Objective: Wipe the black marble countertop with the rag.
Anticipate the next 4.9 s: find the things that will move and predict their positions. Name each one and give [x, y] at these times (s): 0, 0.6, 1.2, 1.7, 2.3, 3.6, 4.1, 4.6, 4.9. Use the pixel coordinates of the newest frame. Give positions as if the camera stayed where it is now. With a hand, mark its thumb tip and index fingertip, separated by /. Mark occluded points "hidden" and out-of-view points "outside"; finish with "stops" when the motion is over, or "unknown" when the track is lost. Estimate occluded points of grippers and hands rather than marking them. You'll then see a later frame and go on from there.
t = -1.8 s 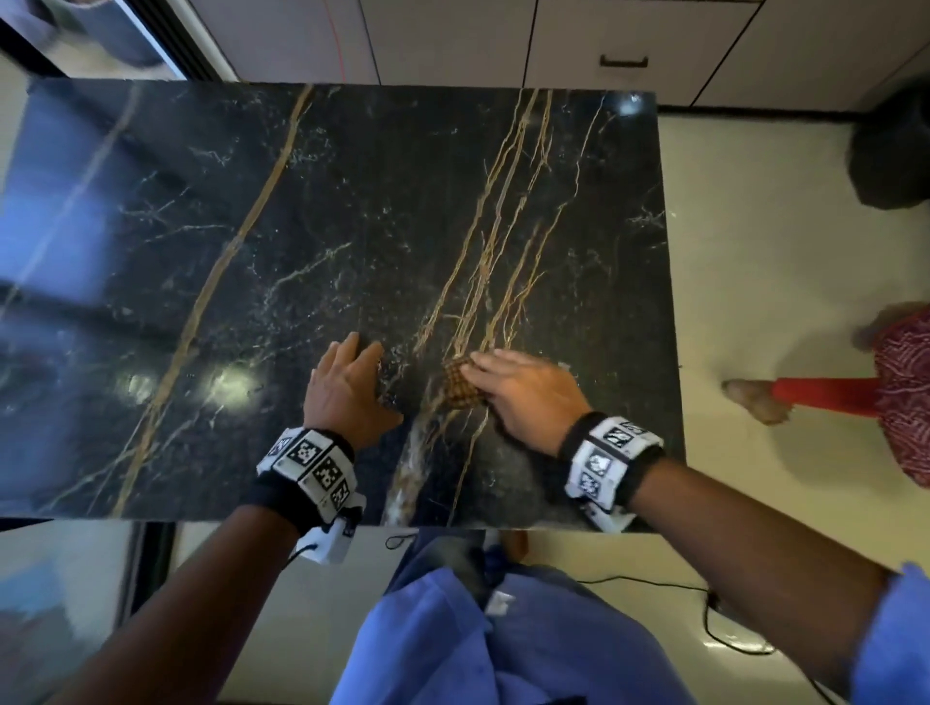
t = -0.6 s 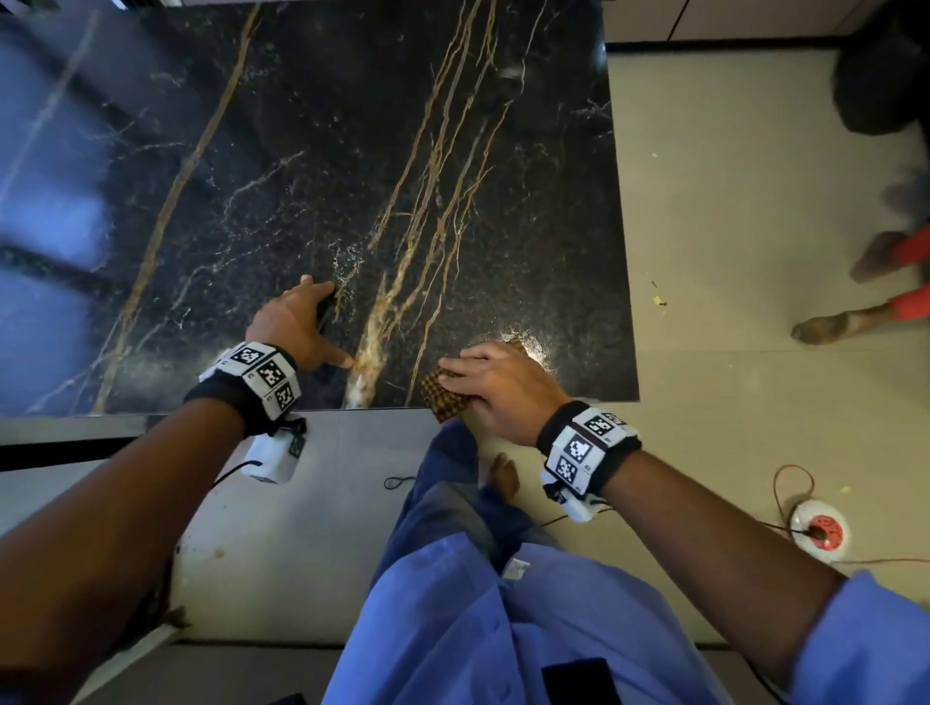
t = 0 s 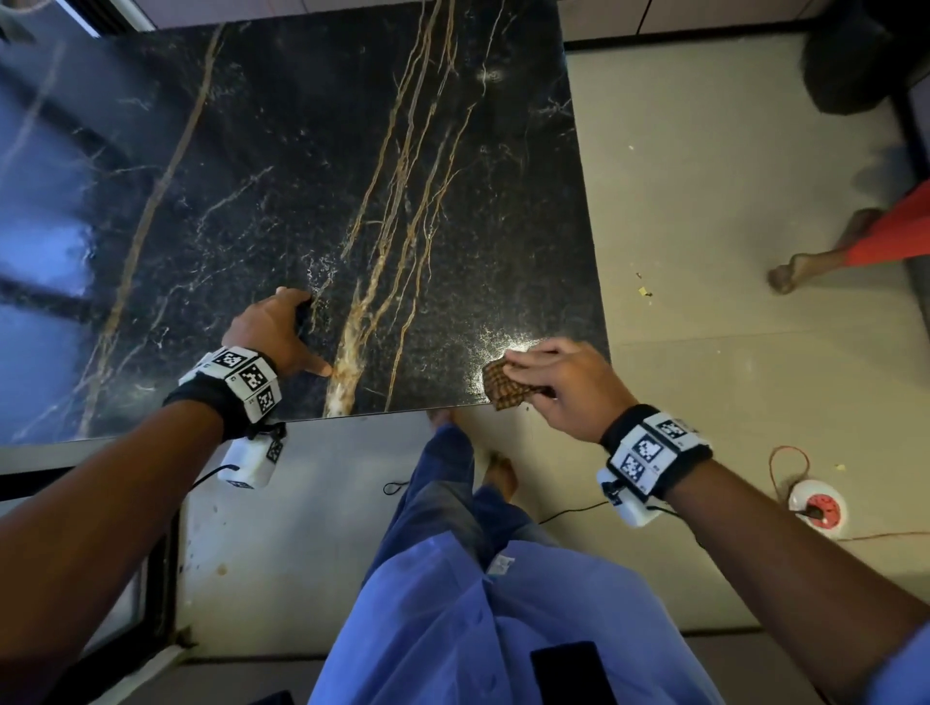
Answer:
brown checkered rag: [504, 384] [529, 266] [391, 206] [364, 143] [332, 54] [532, 62] [385, 161] [425, 180] [500, 194]
left hand: [332, 373]/[306, 297] [332, 376]/[303, 273] [335, 344]/[297, 253] [347, 253]/[325, 160] [350, 182]/[328, 105] [360, 187]/[346, 111] [350, 262]/[332, 194] [366, 335]/[346, 256] [363, 341]/[347, 259]
right hand: [533, 400]/[507, 371] [533, 284]/[538, 260] [413, 214]/[401, 207] [392, 153]/[371, 129] [348, 61]/[346, 57] [539, 87]/[548, 75] [409, 181]/[402, 158] [438, 215]/[444, 184] [520, 217]/[513, 193]

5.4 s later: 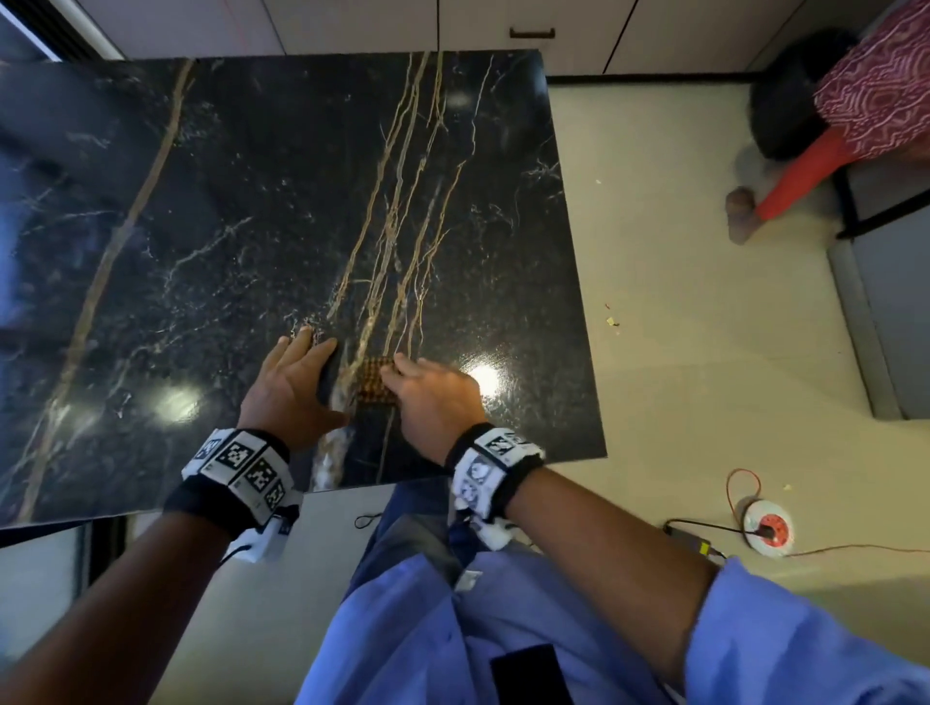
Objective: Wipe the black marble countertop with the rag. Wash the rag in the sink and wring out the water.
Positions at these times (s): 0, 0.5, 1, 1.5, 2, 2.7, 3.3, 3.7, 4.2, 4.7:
brown checkered rag: [375, 381] [558, 386] [363, 440] [254, 424] [477, 491] [581, 429] [473, 476] outside outside outside
left hand: [347, 427]/[327, 341] [334, 472]/[316, 390] [321, 485]/[308, 441] [226, 522]/[236, 472] [321, 483]/[308, 447] [453, 451]/[462, 402] [441, 455]/[487, 415] [565, 592]/[593, 571] outside outside
right hand: [411, 396]/[388, 364] [567, 417]/[571, 390] [391, 462]/[387, 441] [280, 442]/[271, 437] [511, 497]/[483, 491] [585, 451]/[583, 418] [480, 509]/[479, 468] outside outside outside

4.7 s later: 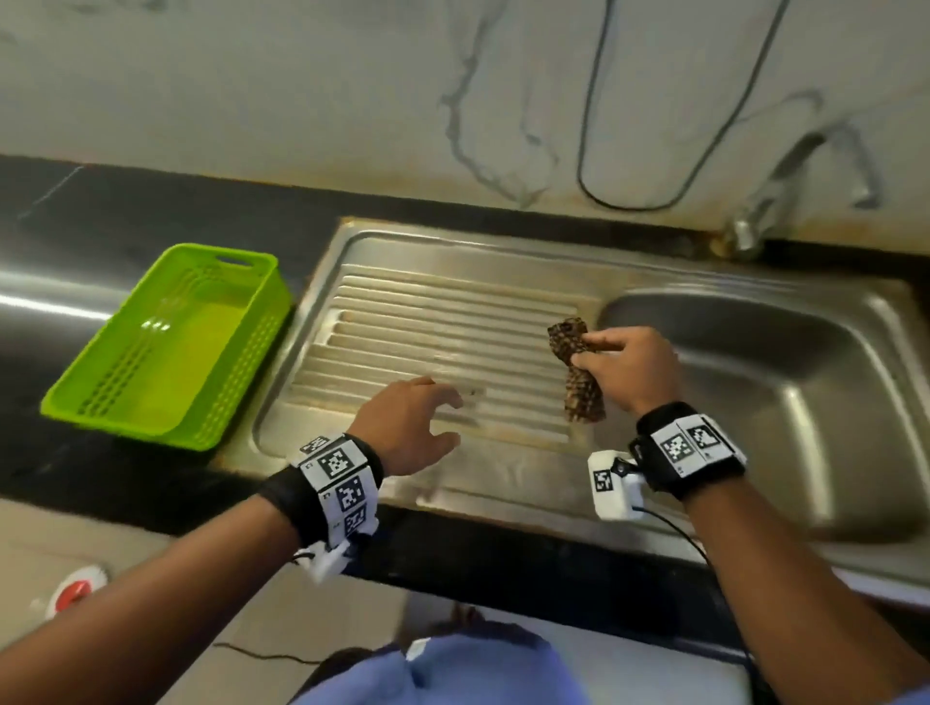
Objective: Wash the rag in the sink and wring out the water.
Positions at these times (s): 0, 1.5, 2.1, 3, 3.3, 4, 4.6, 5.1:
brown checkered rag: [577, 366] [790, 337] [848, 331] [801, 349] [806, 350] [819, 357] [798, 338] [797, 344]
left hand: [460, 435]/[462, 402] [748, 309]/[755, 308] [837, 341]/[846, 353] [815, 316]/[844, 323] [789, 300]/[812, 315] [758, 309]/[779, 312] [835, 270]/[868, 282] [805, 304]/[791, 304]
right hand: [572, 354]/[581, 336] [848, 314]/[840, 320] [865, 330]/[861, 306] [818, 332]/[829, 299] [837, 357]/[844, 316] [920, 344]/[907, 309] [821, 334]/[820, 304] [809, 303]/[796, 294]

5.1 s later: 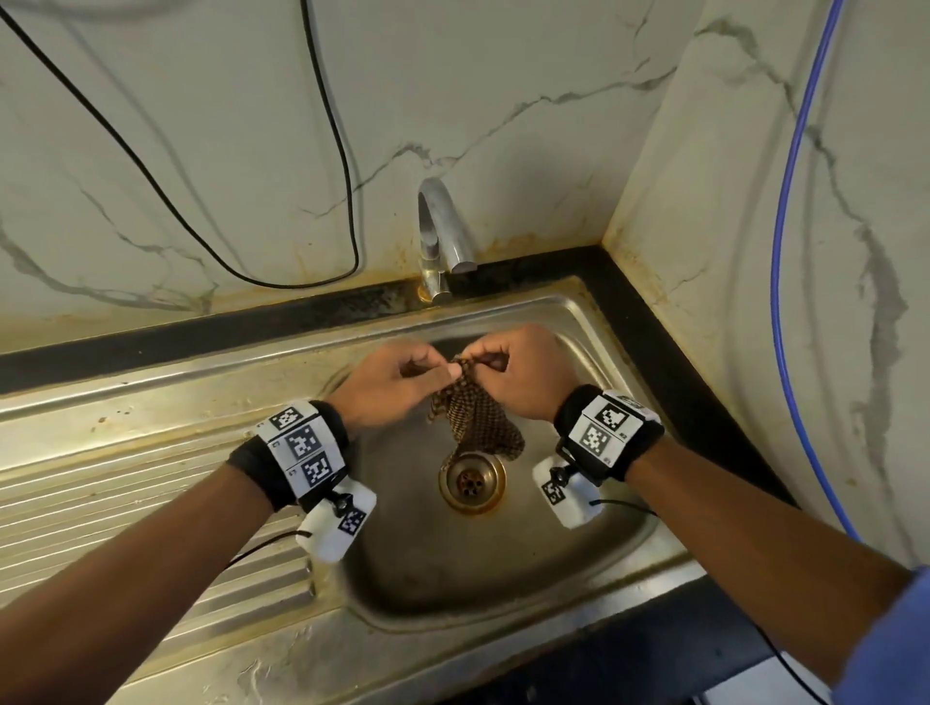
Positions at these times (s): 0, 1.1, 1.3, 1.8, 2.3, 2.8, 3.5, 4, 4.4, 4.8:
brown checkered rag: [474, 410] [464, 355] [474, 354] [470, 357] [469, 364] [467, 351] [476, 371] [477, 370] [476, 352] [480, 366]
left hand: [459, 375]/[455, 372] [460, 313]/[468, 310] [466, 314]/[469, 316] [463, 320]/[460, 328] [467, 324]/[474, 320] [459, 379]/[445, 318] [456, 337]/[464, 347] [453, 365]/[459, 342] [450, 365]/[453, 357] [460, 346]/[465, 354]
right hand: [471, 363]/[459, 357] [455, 281]/[472, 286] [450, 275]/[472, 280] [468, 307]/[454, 304] [474, 337]/[457, 332] [489, 319]/[455, 326] [521, 361]/[500, 328] [478, 336]/[461, 335] [498, 313]/[468, 310] [516, 359]/[493, 339]

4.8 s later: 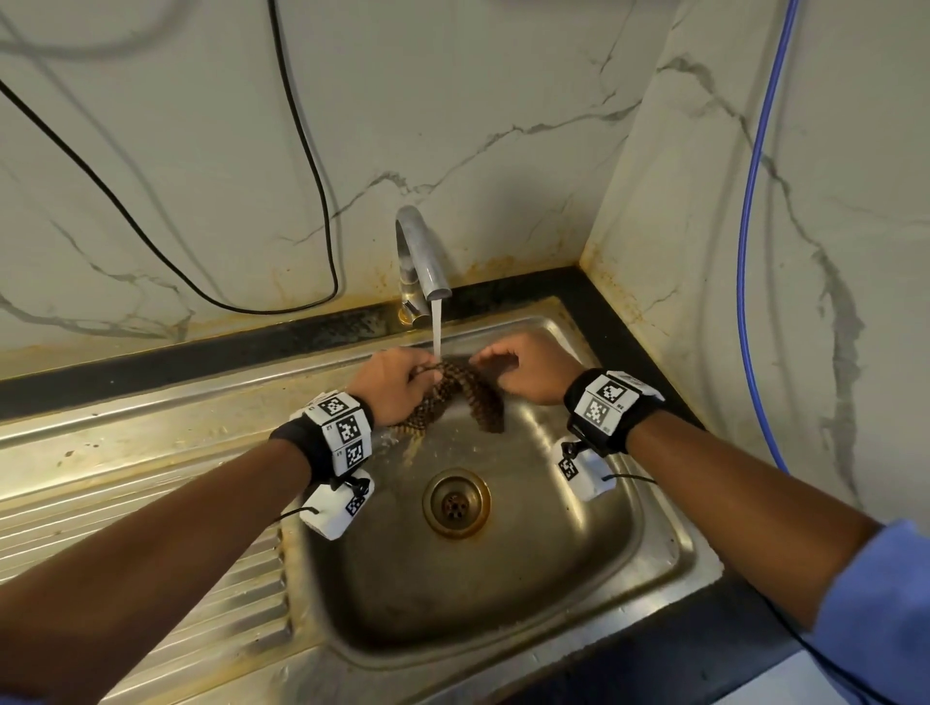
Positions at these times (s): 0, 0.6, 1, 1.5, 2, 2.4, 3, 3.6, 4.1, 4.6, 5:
brown checkered rag: [459, 390] [452, 385] [463, 372] [453, 382] [453, 386] [473, 387] [455, 395] [429, 414] [449, 390] [460, 390] [472, 407]
left hand: [439, 370]/[445, 378] [435, 395]/[434, 383] [436, 355]/[452, 358] [441, 345]/[469, 342] [438, 418]/[437, 347] [438, 382]/[443, 352] [434, 352]/[439, 370] [438, 353]/[440, 353] [441, 312]/[444, 321] [453, 390]/[445, 344] [436, 392]/[452, 389]
right hand: [495, 382]/[472, 362] [466, 361]/[460, 337] [506, 380]/[486, 352] [455, 386]/[462, 350] [486, 364]/[450, 347] [491, 365]/[460, 363] [455, 380]/[465, 342] [452, 372]/[442, 358] [459, 325]/[452, 329] [468, 341]/[440, 326] [502, 339]/[466, 340]

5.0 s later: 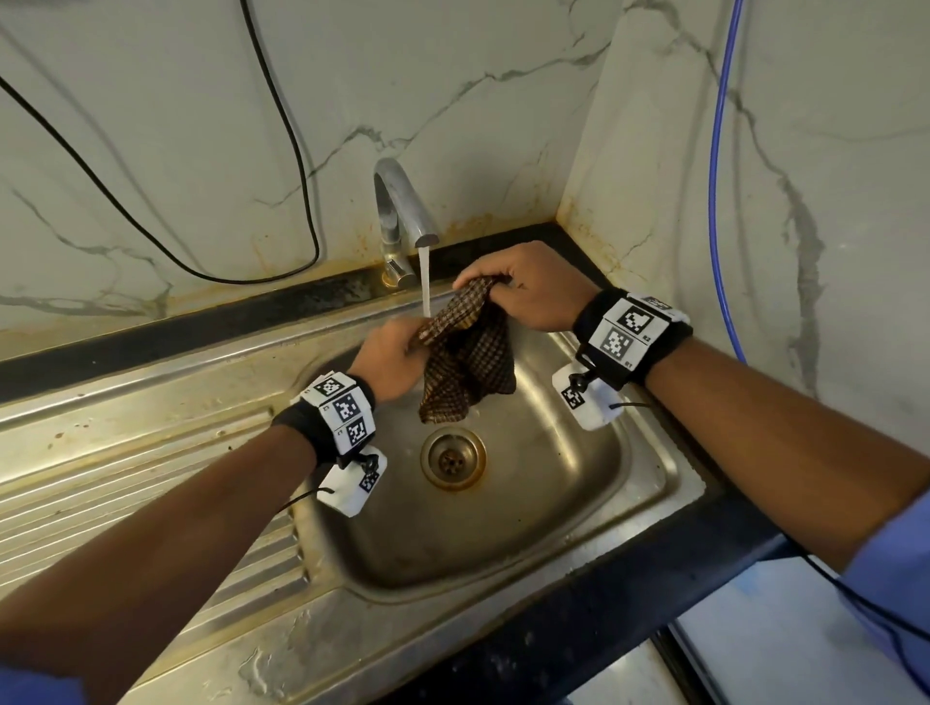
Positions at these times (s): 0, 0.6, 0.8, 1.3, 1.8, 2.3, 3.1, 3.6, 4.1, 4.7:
brown checkered rag: [465, 353] [468, 353] [465, 360] [441, 350] [439, 341] [441, 354] [427, 352] [443, 341] [430, 322] [432, 330]
left hand: [429, 342]/[444, 339] [428, 311]/[437, 318] [416, 316]/[425, 323] [439, 304]/[450, 309] [430, 376]/[421, 318] [427, 335]/[443, 321] [436, 364]/[419, 328] [440, 354]/[427, 308] [423, 292]/[453, 315] [426, 296]/[453, 302]
right hand: [490, 283]/[455, 287] [519, 299]/[494, 301] [512, 302]/[489, 305] [455, 345]/[452, 305] [477, 333]/[440, 322] [459, 374]/[463, 313] [437, 346]/[420, 328] [461, 333]/[441, 302] [423, 337]/[441, 301] [437, 289]/[448, 283]

